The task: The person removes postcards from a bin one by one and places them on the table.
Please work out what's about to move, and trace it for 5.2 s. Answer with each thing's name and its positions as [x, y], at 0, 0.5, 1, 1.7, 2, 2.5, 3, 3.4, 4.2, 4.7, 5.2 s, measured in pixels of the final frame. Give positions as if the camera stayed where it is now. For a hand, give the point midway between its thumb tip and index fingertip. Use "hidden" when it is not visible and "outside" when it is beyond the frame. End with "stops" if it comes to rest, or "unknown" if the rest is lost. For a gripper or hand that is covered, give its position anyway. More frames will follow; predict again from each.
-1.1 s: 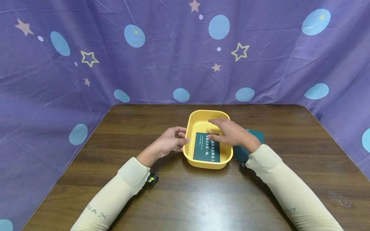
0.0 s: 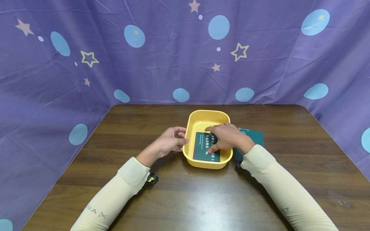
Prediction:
green postcard with two long lines of white text: [207, 146] [207, 146] [207, 144] [207, 142] [208, 140] [209, 137] [214, 129] [220, 123] [237, 120] [248, 121] [253, 128]
right hand: [202, 141] [202, 140] [203, 139] [204, 130] [206, 124] [209, 120] [217, 112] [225, 105] [243, 100] [254, 102] [255, 109]

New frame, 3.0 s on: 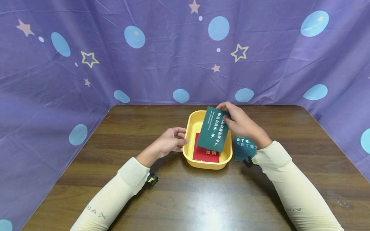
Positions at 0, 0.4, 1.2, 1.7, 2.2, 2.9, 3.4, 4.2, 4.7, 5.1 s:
green postcard with two long lines of white text: [214, 130] [220, 123] [237, 121] [248, 122] [253, 128] [251, 139] [250, 143] [249, 145] stops
right hand: [217, 112] [225, 105] [243, 101] [253, 102] [255, 109] [248, 124] [244, 131] [242, 135] stops

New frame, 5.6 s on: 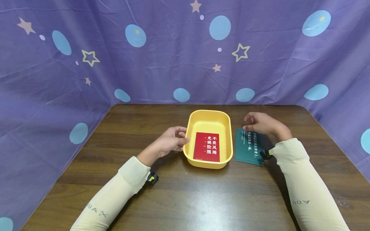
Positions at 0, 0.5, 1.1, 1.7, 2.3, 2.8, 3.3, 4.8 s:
red postcard with eight large white characters: [207, 146] [207, 146] [207, 146] [207, 146] [207, 146] [207, 146] [207, 144] [209, 139]
right hand: [239, 125] [228, 117] [215, 119] [207, 128] [205, 139] [206, 141] [205, 139] [208, 122]

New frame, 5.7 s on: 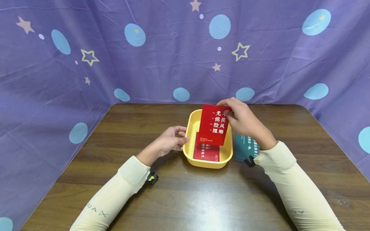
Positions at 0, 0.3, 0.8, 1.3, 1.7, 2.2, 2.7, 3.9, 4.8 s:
red postcard with eight large white characters: [214, 125] [221, 120] [235, 113] [249, 110] [256, 115] [255, 125] [253, 137] [250, 145] [250, 145]
right hand: [218, 109] [227, 103] [244, 95] [260, 92] [266, 98] [260, 110] [254, 121] [249, 133] [248, 134]

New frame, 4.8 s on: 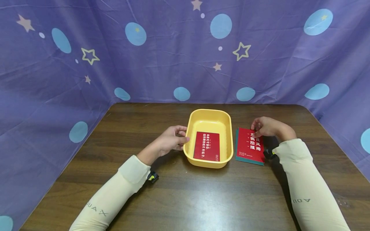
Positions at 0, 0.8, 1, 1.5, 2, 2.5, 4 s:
right hand: [249, 134] [239, 119] [234, 115] [220, 115] [211, 121] [203, 131] [203, 141]

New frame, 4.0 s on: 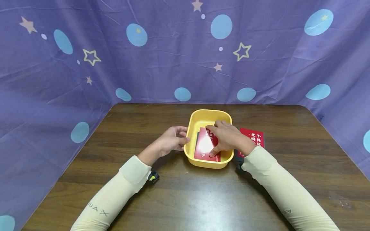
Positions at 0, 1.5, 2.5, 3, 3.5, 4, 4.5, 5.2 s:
red postcard with two long lines of white text: [208, 144] [210, 140] [224, 123] [240, 120] [256, 120] [259, 125] [256, 135] [253, 142]
right hand: [203, 141] [209, 123] [228, 104] [246, 101] [261, 102] [262, 107] [256, 118] [245, 126]

